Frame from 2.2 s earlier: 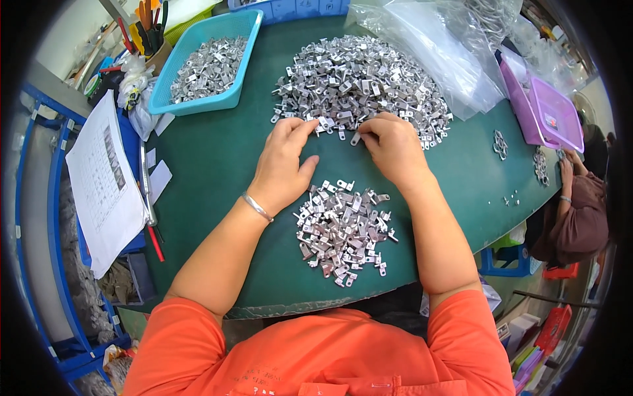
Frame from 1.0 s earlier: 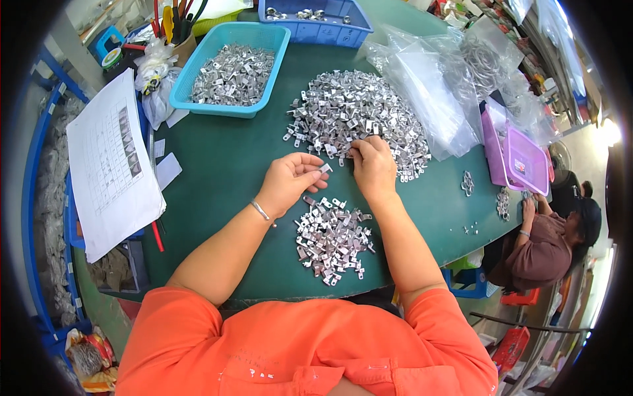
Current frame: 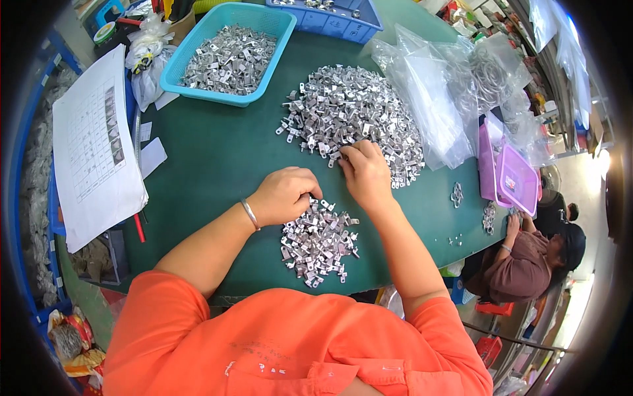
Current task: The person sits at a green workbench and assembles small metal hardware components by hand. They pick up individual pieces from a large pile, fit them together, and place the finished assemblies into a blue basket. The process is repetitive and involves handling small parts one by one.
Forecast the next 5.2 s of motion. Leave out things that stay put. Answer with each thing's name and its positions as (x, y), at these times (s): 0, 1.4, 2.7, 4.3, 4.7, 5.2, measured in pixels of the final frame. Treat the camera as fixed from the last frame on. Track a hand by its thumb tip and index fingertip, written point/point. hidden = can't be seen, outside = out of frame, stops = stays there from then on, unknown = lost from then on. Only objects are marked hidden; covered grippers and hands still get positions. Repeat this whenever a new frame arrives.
small silver metal bracket: (334, 157) hidden (326, 172) (342, 182) hidden hidden
left hand: (305, 192)/(315, 195) (303, 190)/(312, 195) (304, 180)/(313, 170) (302, 181)/(314, 178) stops
right hand: (345, 163)/(343, 155) (323, 149)/(323, 141) (336, 171)/(332, 162) (347, 180)/(345, 171) (357, 158)/(359, 148) (351, 167)/(343, 157)

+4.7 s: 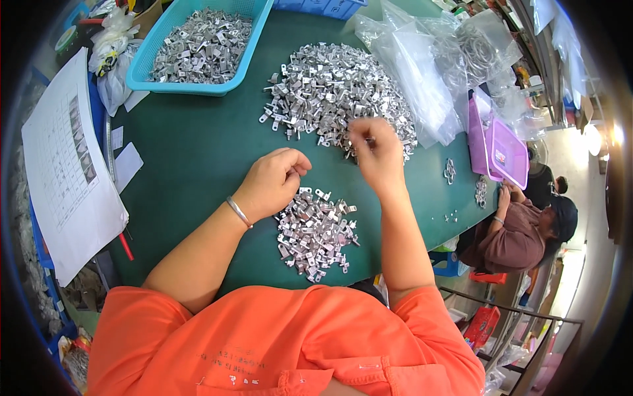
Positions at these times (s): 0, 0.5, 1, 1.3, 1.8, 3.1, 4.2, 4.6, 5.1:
small silver metal bracket: hidden hidden hidden hidden hidden (325, 127) (297, 157) (309, 162) (327, 174)
small silver metal bracket: hidden hidden hidden hidden hidden (336, 142) (336, 157) hidden hidden
left hand: (291, 172)/(303, 167) (291, 174)/(303, 169) (294, 175)/(305, 172) (310, 174)/(314, 172) (321, 181)/(321, 165) (323, 116)/(320, 112) (292, 156)/(292, 145) (304, 166)/(304, 154) (318, 178)/(320, 170)
right hand: (349, 142)/(350, 131) (344, 152)/(335, 142) (354, 118)/(352, 120) (335, 144)/(332, 143) (346, 111)/(339, 110) (339, 150)/(344, 138) (346, 160)/(343, 153) (329, 186)/(322, 181) (338, 172)/(336, 164)

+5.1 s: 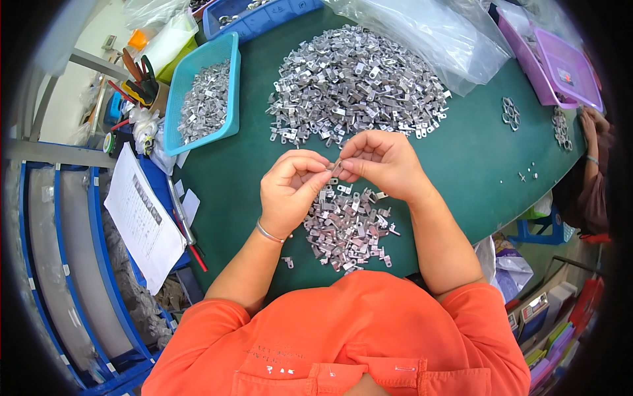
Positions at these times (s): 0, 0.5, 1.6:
small silver metal bracket: hidden (344, 143) (332, 145)
left hand: (327, 175)/(323, 167) (344, 152)/(340, 139) (324, 148)/(324, 143)
right hand: (345, 162)/(341, 155) (365, 140)/(359, 136) (350, 147)/(344, 140)

